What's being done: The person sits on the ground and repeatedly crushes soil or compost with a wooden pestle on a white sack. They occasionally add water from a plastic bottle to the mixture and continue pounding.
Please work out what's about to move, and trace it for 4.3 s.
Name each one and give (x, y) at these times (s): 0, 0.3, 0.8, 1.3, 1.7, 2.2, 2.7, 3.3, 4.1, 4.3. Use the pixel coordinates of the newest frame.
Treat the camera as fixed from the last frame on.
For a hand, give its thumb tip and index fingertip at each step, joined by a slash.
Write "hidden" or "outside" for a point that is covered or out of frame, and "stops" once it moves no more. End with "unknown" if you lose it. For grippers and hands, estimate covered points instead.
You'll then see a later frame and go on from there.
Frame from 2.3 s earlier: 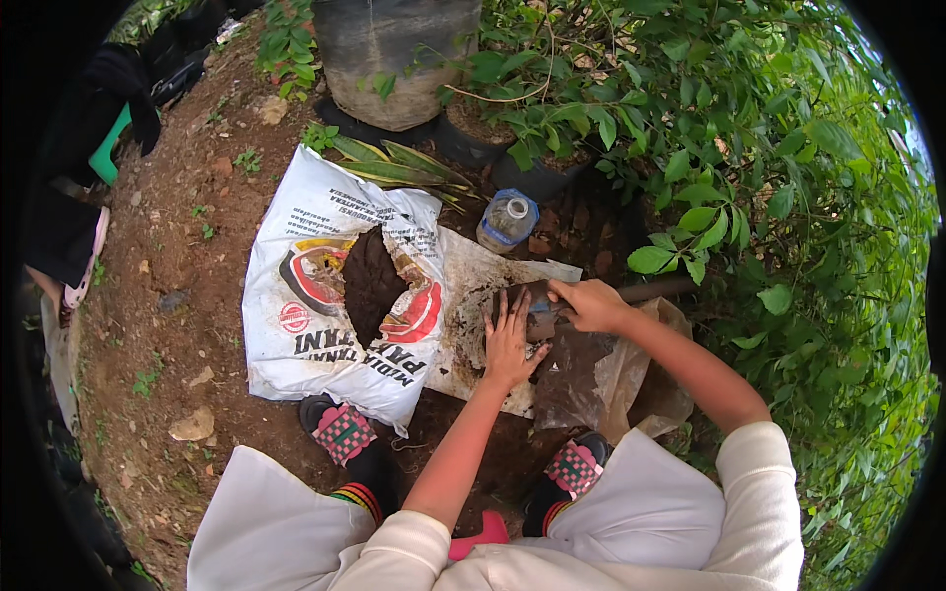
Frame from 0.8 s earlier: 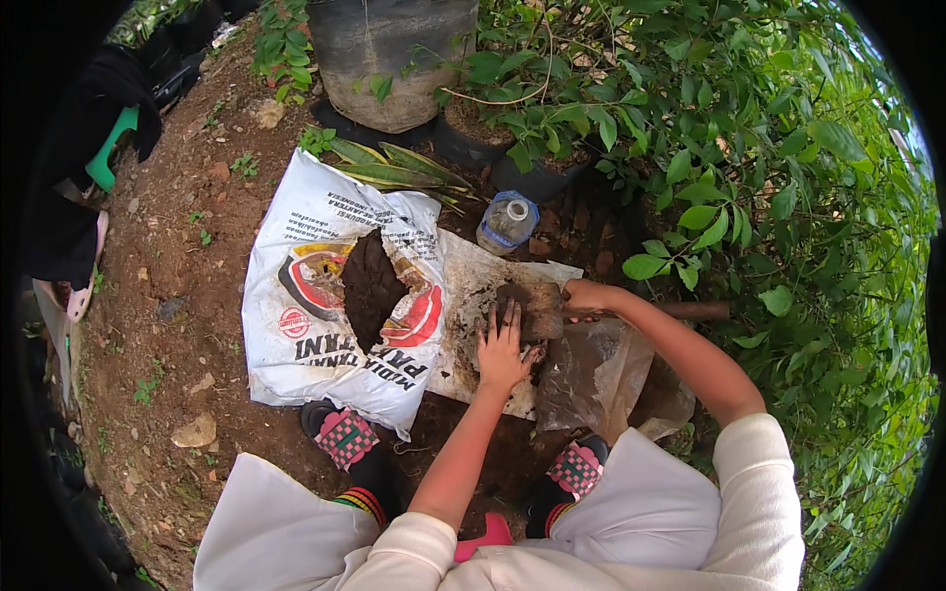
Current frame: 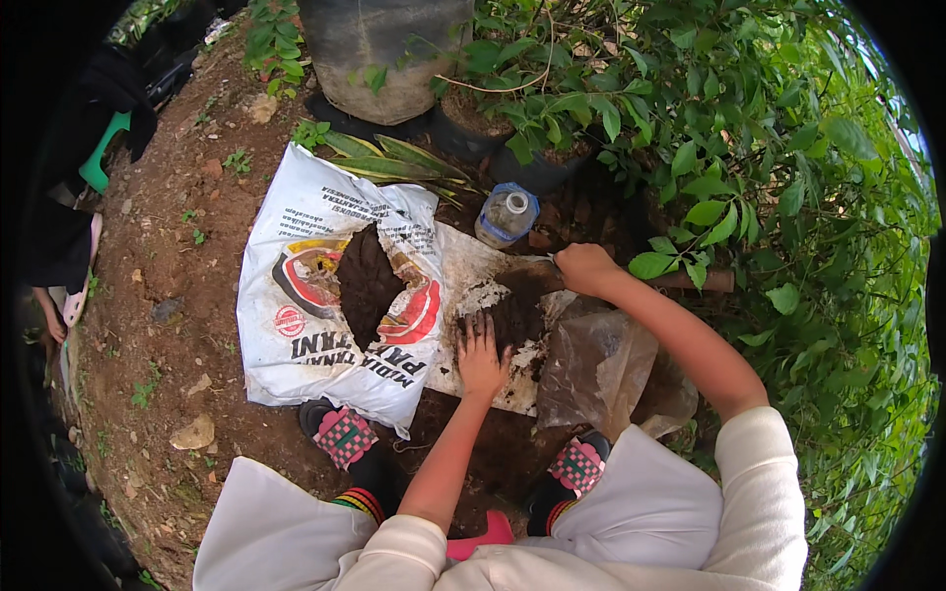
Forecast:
small hoe with wooden handle: (603, 276) (577, 237) (577, 237) (577, 237) (577, 237) (577, 237) (577, 237) (577, 237) hidden hidden
lump of dark moist soil: (514, 319) (514, 319) (501, 327) (504, 334) (521, 334) (531, 317) (516, 281) (480, 300) (501, 407) (514, 392)
left hand: (508, 346)/(485, 317) (508, 355)/(474, 318) (512, 375)/(470, 320) (518, 374)/(476, 317) (530, 357)/(518, 304) (526, 335)/(516, 307) (483, 274)/(512, 257) (471, 245)/(504, 238) (503, 313)/(566, 316) (509, 308)/(568, 313)
right hand: (566, 275)/(570, 270) (539, 281)/(534, 268) (520, 344)/(514, 293) (519, 342)/(525, 303) (524, 350)/(529, 324) (543, 309)/(544, 295) (516, 250)/(522, 251) (478, 331)/(491, 267) (496, 479)/(500, 448) (528, 434)/(538, 422)

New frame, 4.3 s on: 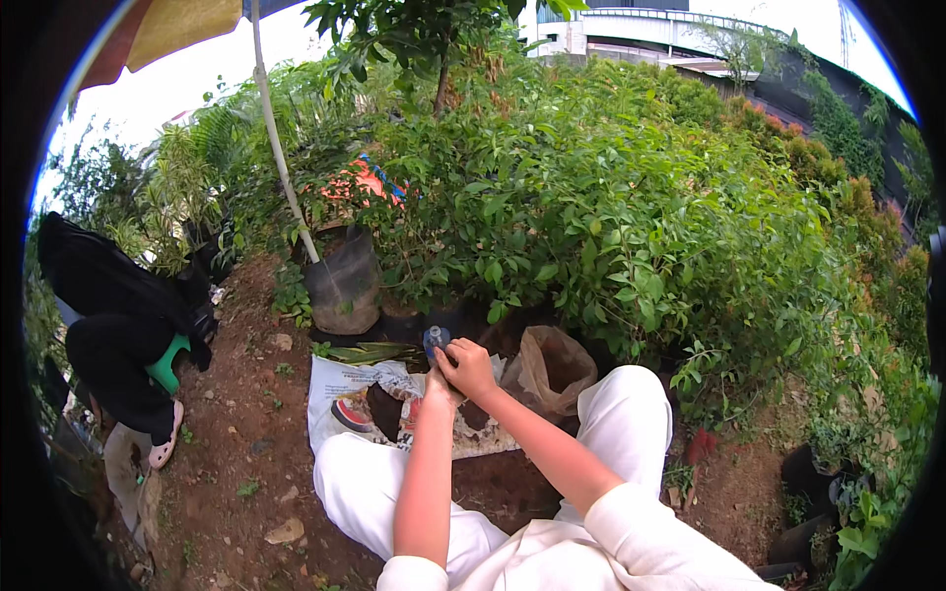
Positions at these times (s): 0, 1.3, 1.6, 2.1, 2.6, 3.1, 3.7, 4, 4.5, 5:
lump of dark moist soil: (448, 369) (449, 360) (453, 369) (460, 359) (467, 323) (460, 351) (456, 350) (457, 346) (453, 360) (468, 350)
left hand: (434, 347)/(455, 339) (439, 347)/(457, 335) (441, 350)/(463, 342) (445, 341)/(465, 333) (436, 309)/(467, 315) (448, 320)/(468, 314) (444, 334)/(458, 323) (444, 330)/(478, 322) (436, 348)/(459, 337) (440, 333)/(471, 329)
right hand: (440, 352)/(446, 354) (439, 345)/(447, 342) (448, 338)/(455, 345) (449, 341)/(454, 338) (457, 290)/(459, 308) (450, 339)/(458, 341) (444, 333)/(453, 329) (454, 338)/(463, 341) (443, 352)/(451, 347) (463, 316)/(464, 329)

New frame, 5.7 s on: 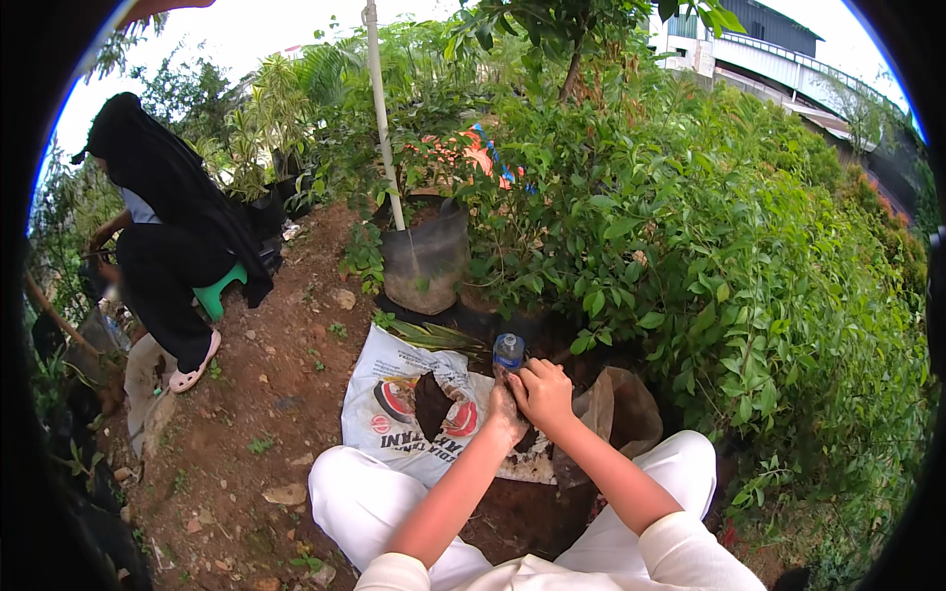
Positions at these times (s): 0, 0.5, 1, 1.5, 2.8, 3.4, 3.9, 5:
lump of dark moist soil: (519, 399) (513, 391) (530, 385) (531, 394) (530, 392) (521, 403) (522, 398) (542, 393)
left hand: (499, 364)/(531, 360) (497, 368)/(530, 357) (515, 361)/(541, 354) (519, 366)/(539, 366) (517, 365)/(546, 369) (513, 369)/(538, 374) (504, 365)/(534, 370) (522, 367)/(556, 364)
right hand: (515, 376)/(525, 380) (503, 380)/(515, 376) (539, 352)/(542, 367) (528, 370)/(538, 378) (530, 366)/(539, 374) (517, 383)/(528, 386) (520, 381)/(531, 385) (567, 350)/(551, 378)

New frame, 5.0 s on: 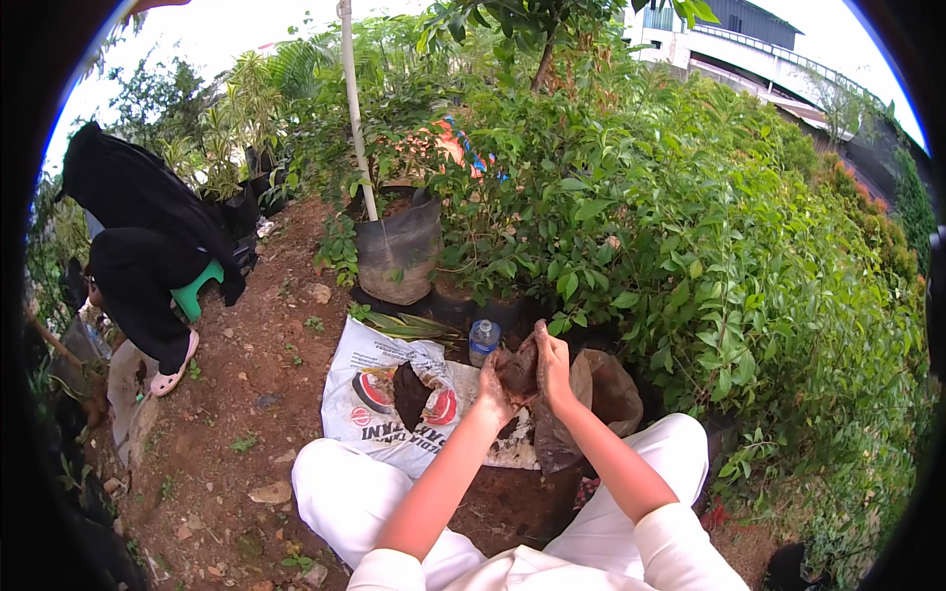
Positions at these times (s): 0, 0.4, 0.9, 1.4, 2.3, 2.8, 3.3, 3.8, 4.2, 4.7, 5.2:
lump of dark moist soil: (517, 371) (500, 379) (499, 369) (503, 368) (508, 376) (492, 366) (501, 366) (505, 378) (504, 375) (508, 375) (503, 381)
left hand: (495, 346)/(530, 341) (478, 344)/(507, 346) (483, 349)/(509, 332) (492, 343)/(519, 333) (505, 350)/(526, 340) (477, 332)/(520, 325) (478, 341)/(513, 333) (492, 351)/(515, 348) (491, 346)/(518, 349) (500, 352)/(525, 344) (490, 348)/(521, 355)
right hand: (540, 326)/(526, 355) (504, 368)/(511, 367) (498, 352)/(500, 339) (493, 355)/(494, 336) (500, 355)/(499, 325) (483, 365)/(485, 336) (508, 337)/(513, 337) (510, 348)/(515, 356) (501, 347)/(510, 352) (515, 340)/(519, 351) (497, 351)/(509, 362)

